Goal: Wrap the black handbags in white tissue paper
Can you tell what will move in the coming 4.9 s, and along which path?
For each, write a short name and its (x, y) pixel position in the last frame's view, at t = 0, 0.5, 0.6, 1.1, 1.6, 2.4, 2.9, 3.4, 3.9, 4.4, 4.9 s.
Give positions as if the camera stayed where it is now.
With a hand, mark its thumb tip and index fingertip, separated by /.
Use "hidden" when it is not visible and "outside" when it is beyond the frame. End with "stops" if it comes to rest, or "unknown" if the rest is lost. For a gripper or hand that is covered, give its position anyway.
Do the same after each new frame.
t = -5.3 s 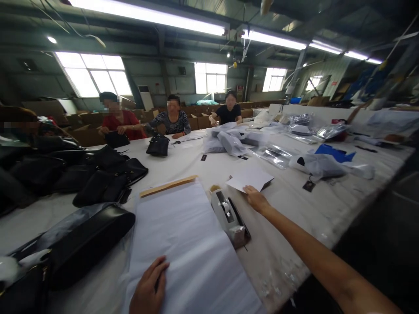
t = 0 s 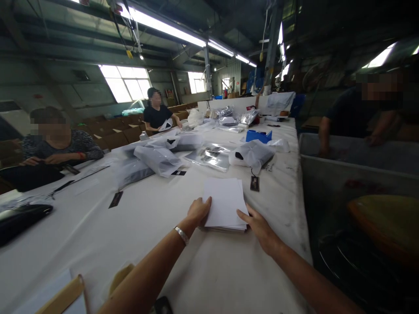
stack of white paper cards: (225, 203) (248, 197) (250, 197) (238, 205) stops
right hand: (238, 209)/(236, 201) (265, 198)/(271, 189) (269, 198)/(275, 188) outside unknown

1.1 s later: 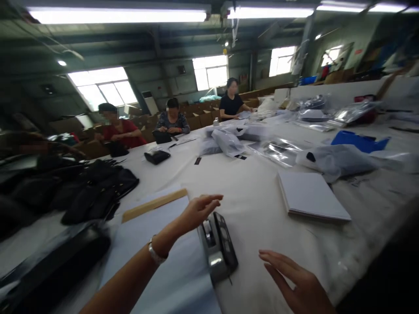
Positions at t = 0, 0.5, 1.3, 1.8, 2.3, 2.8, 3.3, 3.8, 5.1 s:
black handbag with hang tag: (23, 292) (23, 292) outside hidden outside outside outside outside (140, 307)
left hand: (219, 204)/(224, 200) outside outside unknown
right hand: (269, 270)/(260, 260) outside outside unknown

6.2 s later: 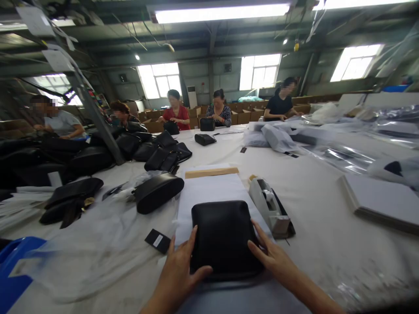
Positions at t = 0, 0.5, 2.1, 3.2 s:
black handbag with hang tag: (224, 238) (217, 219) (219, 216) (219, 211)
left hand: (208, 265)/(197, 225) (204, 232)/(194, 210) (213, 218)/(213, 201) (208, 209)/(209, 196)
right hand: (250, 241)/(252, 218) (236, 220)/(238, 206) (242, 178)/(247, 177) (210, 163)/(208, 164)

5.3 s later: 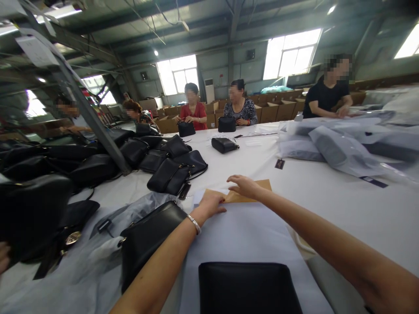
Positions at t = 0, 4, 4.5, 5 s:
black handbag with hang tag: (249, 290) (249, 290) (249, 290) outside
brown paper strip: (238, 193) (244, 211) stops
left hand: (226, 212)/(225, 204) outside outside outside

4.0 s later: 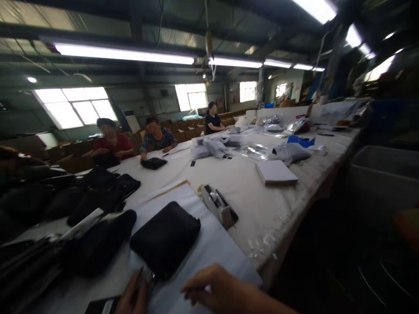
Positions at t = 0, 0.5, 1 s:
black handbag with hang tag: (166, 239) (166, 239) (176, 241)
left hand: (147, 272)/(144, 261) (149, 260)/(136, 251) (161, 265)/(145, 242)
right hand: (187, 301)/(178, 297) (205, 238)/(201, 227) (192, 242)/(192, 226)

